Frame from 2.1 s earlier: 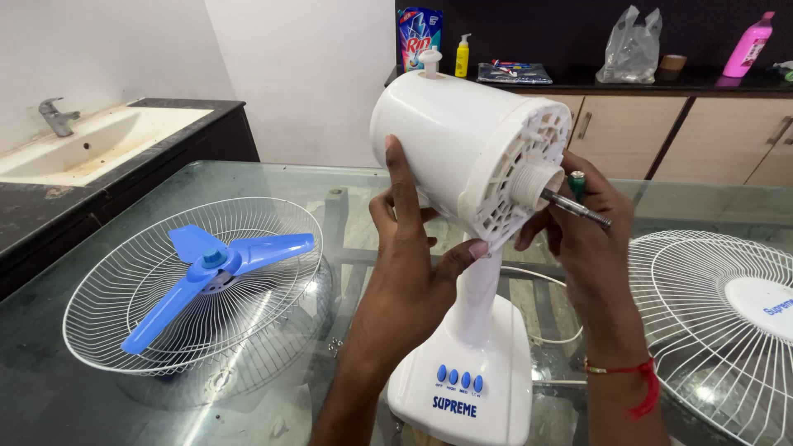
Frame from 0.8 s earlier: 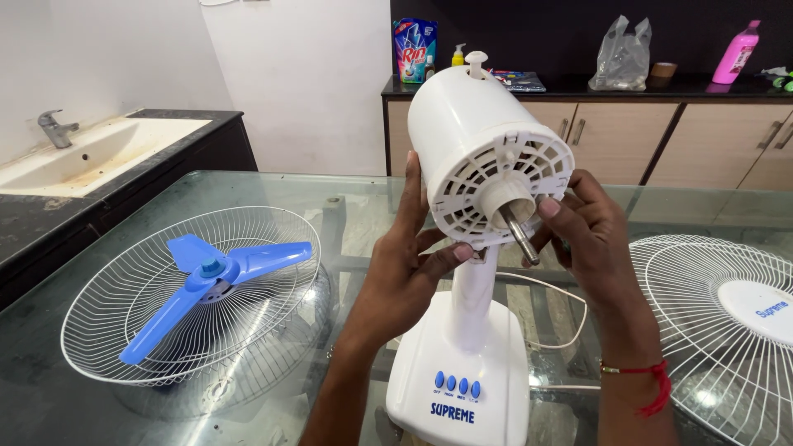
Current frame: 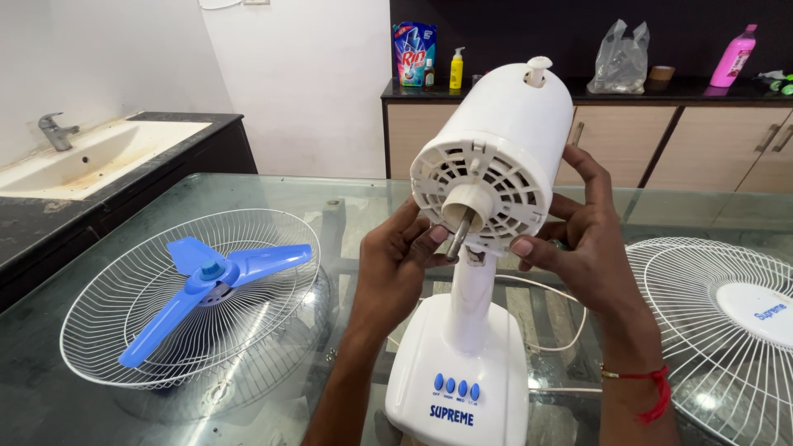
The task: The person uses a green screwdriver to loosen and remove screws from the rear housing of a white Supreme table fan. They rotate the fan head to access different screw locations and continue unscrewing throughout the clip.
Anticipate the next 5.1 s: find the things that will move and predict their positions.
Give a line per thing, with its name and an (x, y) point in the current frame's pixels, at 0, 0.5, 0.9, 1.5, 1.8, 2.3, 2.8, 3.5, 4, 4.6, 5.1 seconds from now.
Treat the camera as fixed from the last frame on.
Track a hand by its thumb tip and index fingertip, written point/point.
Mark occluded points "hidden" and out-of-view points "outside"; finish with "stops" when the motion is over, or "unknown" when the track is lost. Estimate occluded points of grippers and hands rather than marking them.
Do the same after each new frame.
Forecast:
green screwdriver: hidden (578, 242) (639, 238) (677, 233) (646, 173) (626, 189) (629, 203) (570, 204) (509, 262) (488, 251) (507, 259)
left hand: (443, 229)/(438, 183) (445, 232)/(417, 182) (469, 240)/(431, 163) (492, 242)/(432, 164) (498, 240)/(447, 171) (494, 233)/(442, 174) (493, 237)/(472, 212) (517, 246)/(495, 210) (494, 273)/(481, 237) (467, 272)/(438, 252) (491, 297)/(458, 306)
right hand: (514, 243)/(567, 151) (528, 237)/(570, 159) (728, 201)/(639, 226) (743, 179)/(671, 245) (681, 181)/(652, 170) (672, 170)/(614, 193) (669, 179)/(611, 200) (561, 247)/(541, 203) (554, 267)/(565, 222) (552, 229)/(562, 200) (541, 236)/(560, 189)

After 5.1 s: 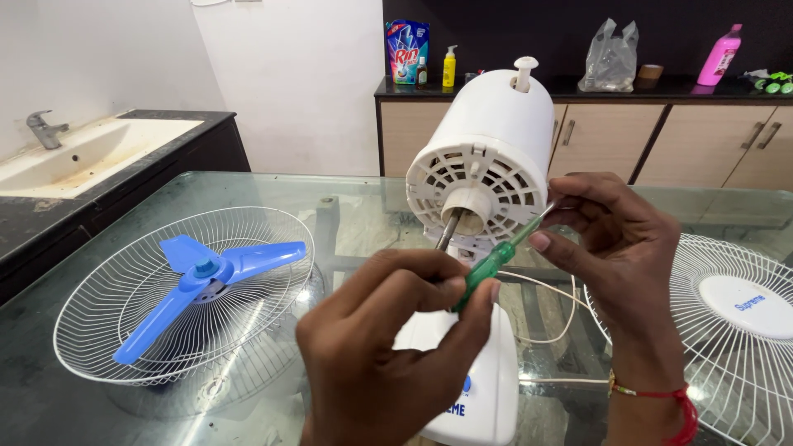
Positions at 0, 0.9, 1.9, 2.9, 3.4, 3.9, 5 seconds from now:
green screwdriver: (499, 256) (493, 278) (497, 277) (494, 275) (507, 278) (518, 282) (525, 282)
left hand: (484, 294)/(451, 303) (483, 321)/(488, 278) (498, 293)/(515, 272) (499, 268)/(521, 268) (515, 286)/(527, 277) (525, 293)/(534, 282) (541, 281)/(550, 281)
right hand: (533, 234)/(551, 188) (535, 226)/(548, 192) (533, 222)/(548, 193) (538, 222)/(550, 191) (537, 221)/(546, 193) (539, 218)/(548, 190) (551, 217)/(554, 184)

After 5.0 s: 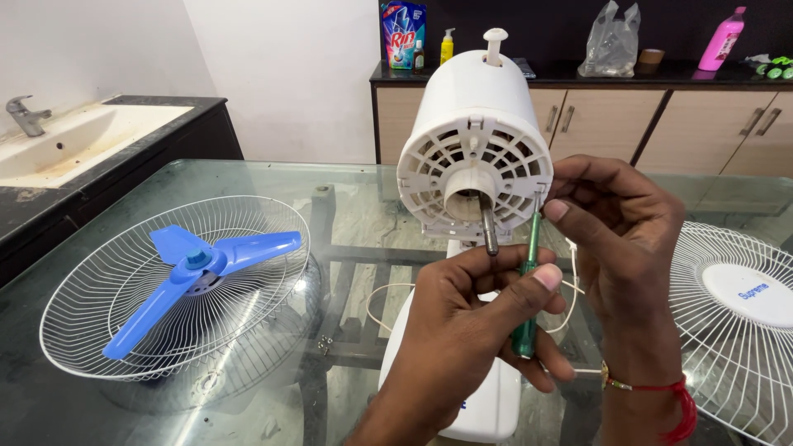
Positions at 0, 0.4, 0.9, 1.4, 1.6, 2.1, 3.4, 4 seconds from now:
green screwdriver: (529, 273) (522, 278) (516, 282) (506, 257) (506, 251) (503, 245) (507, 259) (504, 253)
left hand: (548, 272)/(556, 272) (533, 265)/(549, 275) (535, 277)/(550, 266) (514, 266)/(529, 249) (511, 262)/(527, 252) (509, 262)/(516, 249) (524, 283)/(498, 268) (541, 238)/(507, 152)
right hand: (557, 204)/(561, 168) (545, 207)/(550, 177) (543, 213)/(549, 187) (548, 213)/(551, 197) (548, 216)/(552, 198) (549, 215)/(552, 190) (515, 211)/(534, 213) (522, 210)/(534, 211)

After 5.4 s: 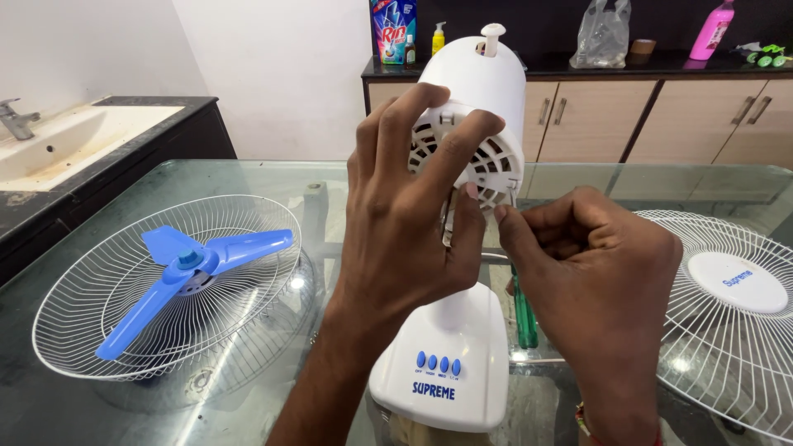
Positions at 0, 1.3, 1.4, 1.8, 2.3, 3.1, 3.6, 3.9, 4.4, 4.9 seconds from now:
white table fan with motor head: (471, 142) (459, 141) (460, 138) (463, 136) (462, 136) (465, 137) (460, 138) (459, 138) (452, 129) (450, 129)
green screwdriver: (522, 291) (521, 266) (523, 270) (521, 269) (493, 269) (508, 270) (517, 263) (528, 265) (528, 274) (528, 275)
left hand: (459, 199)/(485, 134) (456, 201)/(474, 118) (456, 201)/(474, 118) (456, 208)/(479, 116) (452, 207)/(469, 118) (454, 205)/(471, 117) (446, 213)/(463, 122) (449, 213)/(465, 113) (486, 206)/(458, 114) (489, 196)/(459, 108)
right hand: (506, 212)/(523, 226) (512, 229)/(506, 230) (514, 228)/(507, 236) (515, 212)/(507, 227) (502, 219)/(489, 218) (520, 218)/(501, 222) (508, 224)/(503, 213) (510, 223)/(508, 216) (508, 222)/(508, 208) (508, 221)/(506, 203)

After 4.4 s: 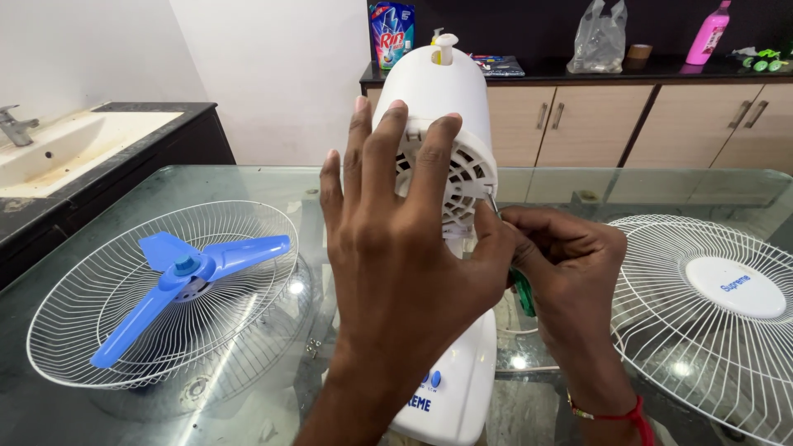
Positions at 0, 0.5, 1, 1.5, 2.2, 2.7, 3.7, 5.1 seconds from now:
white table fan with motor head: (437, 139) (436, 138) (433, 137) (433, 137) (433, 133) (432, 132) (471, 150) (484, 159)
green screwdriver: (519, 282) (519, 284) (518, 285) (519, 291) (512, 294) (520, 285) (529, 216) (523, 221)
left hand: (474, 216)/(443, 124) (477, 206)/(444, 118) (474, 199)/(436, 115) (476, 198)/(435, 114) (475, 197)/(426, 110) (469, 199)/(421, 116) (434, 220)/(412, 134) (407, 223)/(373, 148)
right hand: (499, 230)/(499, 216) (499, 228)/(496, 210) (503, 227)/(498, 216) (503, 229)/(499, 226) (505, 227)/(512, 245) (495, 227)/(500, 225) (516, 232)/(513, 196) (510, 228)/(523, 207)

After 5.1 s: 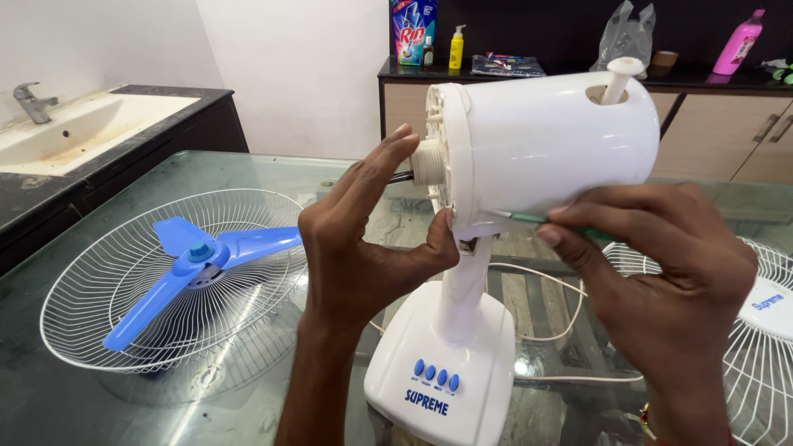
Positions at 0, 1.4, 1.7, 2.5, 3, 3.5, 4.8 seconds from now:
green screwdriver: (564, 225) (558, 196) (563, 196) (576, 236) (553, 209) (540, 220) (606, 213)
left hand: (440, 222)/(411, 142) (445, 227)/(434, 218) (450, 222)/(431, 209) (445, 227)/(437, 187) (450, 223)/(435, 195) (448, 221)/(411, 218) (472, 252)/(436, 172)
right hand: (548, 232)/(565, 211) (551, 196)/(559, 190) (550, 197)/(558, 187) (562, 247)/(566, 231) (554, 207)/(568, 190) (550, 229)/(562, 209) (589, 223)/(603, 203)

